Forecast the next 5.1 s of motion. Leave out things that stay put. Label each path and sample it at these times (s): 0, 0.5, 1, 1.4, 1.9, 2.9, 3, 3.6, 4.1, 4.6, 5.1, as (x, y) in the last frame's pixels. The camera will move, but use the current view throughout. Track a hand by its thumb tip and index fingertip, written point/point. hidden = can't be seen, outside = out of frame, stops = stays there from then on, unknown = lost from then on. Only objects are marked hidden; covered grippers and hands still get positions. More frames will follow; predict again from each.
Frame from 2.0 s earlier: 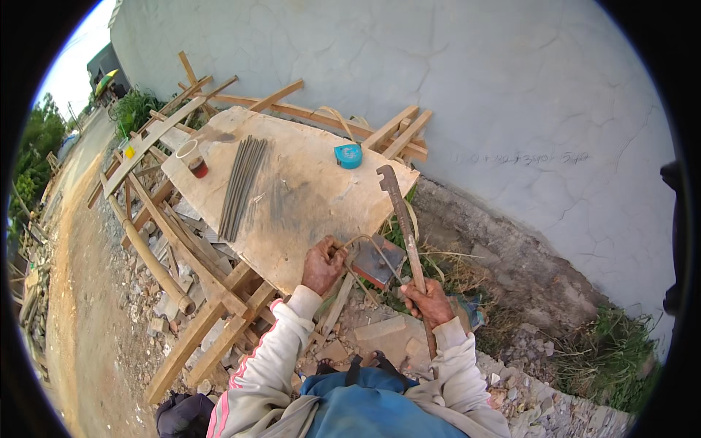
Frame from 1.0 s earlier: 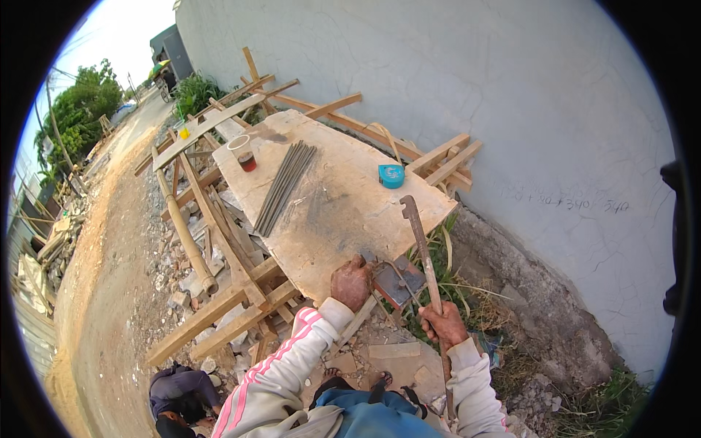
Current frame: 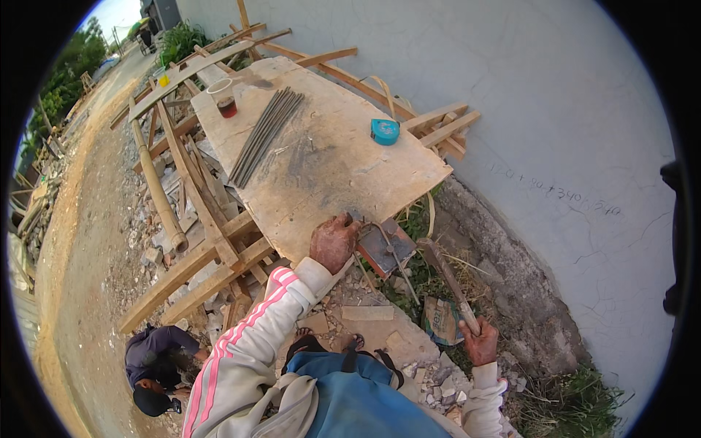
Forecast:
long metal rebar bending key: (460, 300) (464, 301) (473, 279) (473, 284) (477, 303) (436, 341) (433, 344) (429, 350) (398, 353) (395, 352) (376, 353)
left hand: (355, 236)/(356, 229) (355, 238)/(358, 230) (357, 237)/(357, 230) (357, 237)/(358, 229) (361, 235)/(362, 227) (366, 237)/(368, 227) (366, 236)/(368, 227) (372, 235)/(372, 232) stops
right hand: (462, 322)/(473, 331) (471, 319)/(483, 321) (481, 285)/(491, 284) (480, 288)/(489, 290) (482, 307)/(489, 313) (430, 354)/(442, 369) (428, 357)/(441, 372) (417, 364)/(430, 375) (386, 368)/(393, 382) (382, 367)/(391, 382) (363, 361)/(372, 378)

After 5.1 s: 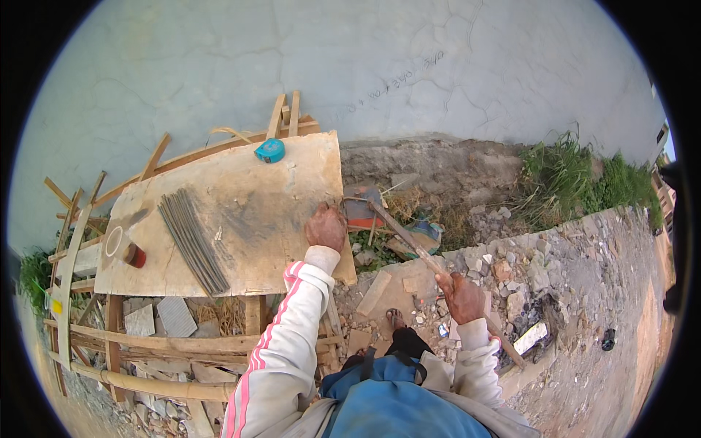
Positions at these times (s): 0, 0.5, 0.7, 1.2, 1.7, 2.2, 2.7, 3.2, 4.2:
long metal rebar bending key: (435, 267) (424, 247) (390, 224) (386, 197) (370, 185) (363, 190) (367, 191) (423, 192) (416, 177)
bent rebar stirrup: (360, 215) (359, 214) (356, 214) (352, 197) (353, 216) stops
left hand: (339, 215)/(334, 213) (337, 217)/(331, 214) (334, 218)/(330, 216) (331, 206)/(329, 205) (335, 230)/(327, 237) (338, 227)/(332, 224) stops
right hand: (437, 277)/(452, 283) (421, 269)/(429, 274) (384, 243)/(388, 254) (377, 217)/(375, 220) (373, 207)/(380, 211) (372, 212)/(375, 217) (378, 207)/(382, 209) (437, 197)/(444, 193) (424, 179)/(428, 167)

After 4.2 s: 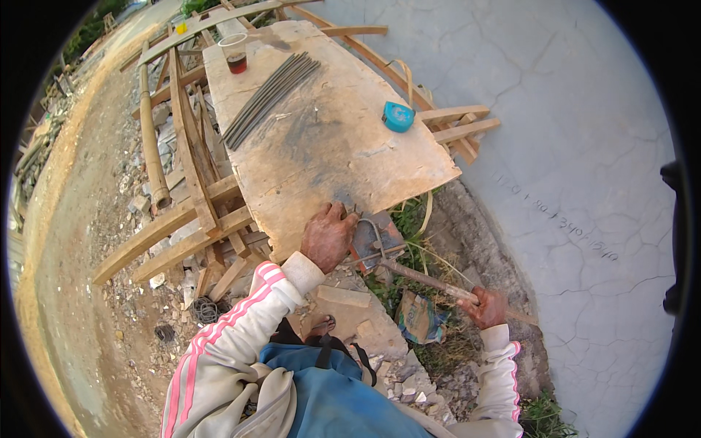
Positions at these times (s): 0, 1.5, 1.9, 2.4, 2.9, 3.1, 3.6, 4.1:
long metal rebar bending key: (456, 291) (375, 358) (355, 354) (329, 350) (369, 341) (395, 337) (408, 333) (419, 327)
bent rebar stirrup: (367, 241) (378, 243) (378, 243) (383, 235) (370, 247) (379, 246) (370, 237) (366, 234)
left hand: (349, 230)/(353, 219) (364, 229)/(365, 222) (368, 228)/(373, 219) (368, 220)/(375, 209) (363, 231)/(367, 230) (366, 237)/(374, 237) (337, 236)/(349, 233) (340, 218)/(340, 206)
right hand: (455, 302)/(475, 301) (362, 363)/(367, 379) (341, 358)/(346, 377) (318, 345)/(324, 362) (348, 350)/(342, 359) (373, 348)/(363, 358) (392, 347)/(383, 359) (406, 348)/(398, 353)

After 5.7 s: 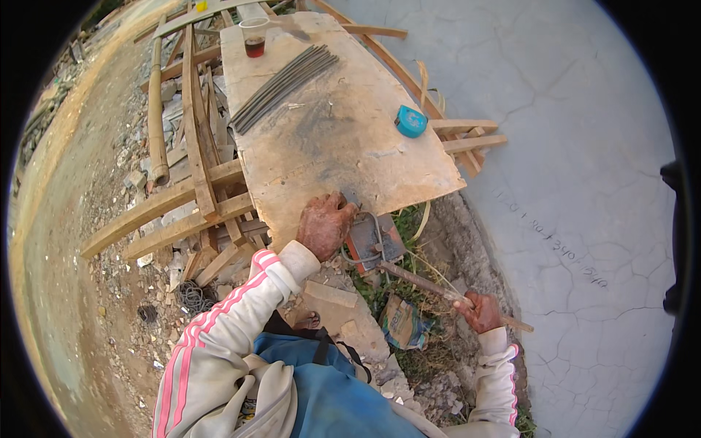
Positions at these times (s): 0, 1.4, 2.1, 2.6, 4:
long metal rebar bending key: (451, 296) (403, 336) (360, 355) (364, 358) (345, 348)
left hand: (350, 219)/(350, 213) (351, 212)/(356, 202) (363, 217)/(366, 210) stops
right hand: (453, 304)/(470, 311) (403, 351)/(408, 364) (351, 355)/(354, 373) (353, 359)/(357, 381) (303, 399)/(290, 407)

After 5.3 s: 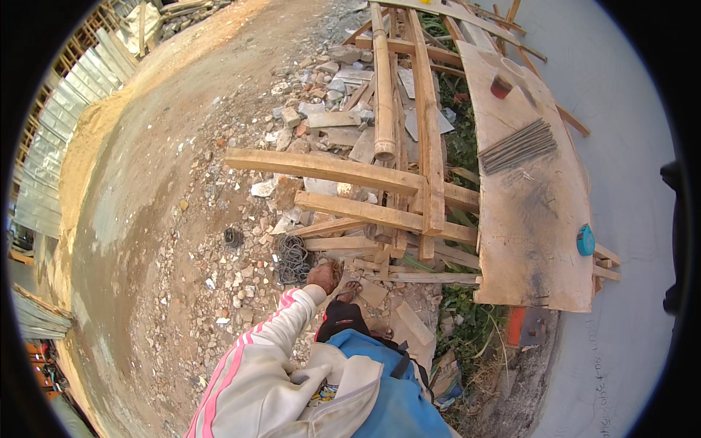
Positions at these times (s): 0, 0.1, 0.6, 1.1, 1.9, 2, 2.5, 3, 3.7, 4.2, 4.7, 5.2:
long metal rebar bending key: hidden hidden hidden hidden hidden hidden hidden (505, 420) (503, 410) (511, 389) (520, 379) (521, 392)
straight rebar rod: hidden hidden hidden hidden hidden hidden (509, 139) (559, 271) (533, 346) (531, 327) (529, 320) (533, 321)
left hand: (338, 273)/(335, 265) (313, 259)/(311, 250) (351, 307)/(350, 302) (458, 274)/(460, 274) (502, 151)/(494, 141) (503, 151)/(496, 142) (501, 138)/(500, 143) (534, 311)/(534, 313) (510, 369)/(508, 369) (524, 287)/(533, 280) (530, 291)/(538, 288) (531, 300)/(540, 294)
right hand: (451, 396)/(447, 402) (454, 394)/(450, 399) (462, 392)/(458, 396) (505, 418)/(501, 421) (455, 416)/(449, 420) (451, 411)/(445, 415) (447, 405)/(442, 409) (483, 396)/(484, 395) (489, 404)/(485, 400) (496, 392)/(491, 393) (503, 383)/(498, 385) (504, 390)/(502, 389)

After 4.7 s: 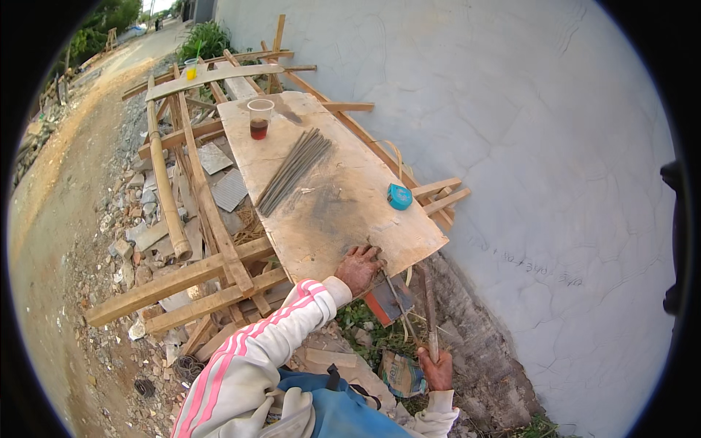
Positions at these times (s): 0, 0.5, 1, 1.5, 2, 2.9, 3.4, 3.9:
long metal rebar bending key: (433, 335) (443, 342) (442, 347) (449, 360) (453, 333) stops
right hand: (420, 350)/(419, 353) (426, 353)/(425, 353) (428, 357)/(428, 361) (445, 371)/(452, 373) (453, 342)/(460, 344) (453, 340)/(457, 337) (455, 339)/(459, 337) (475, 344)/(482, 344)

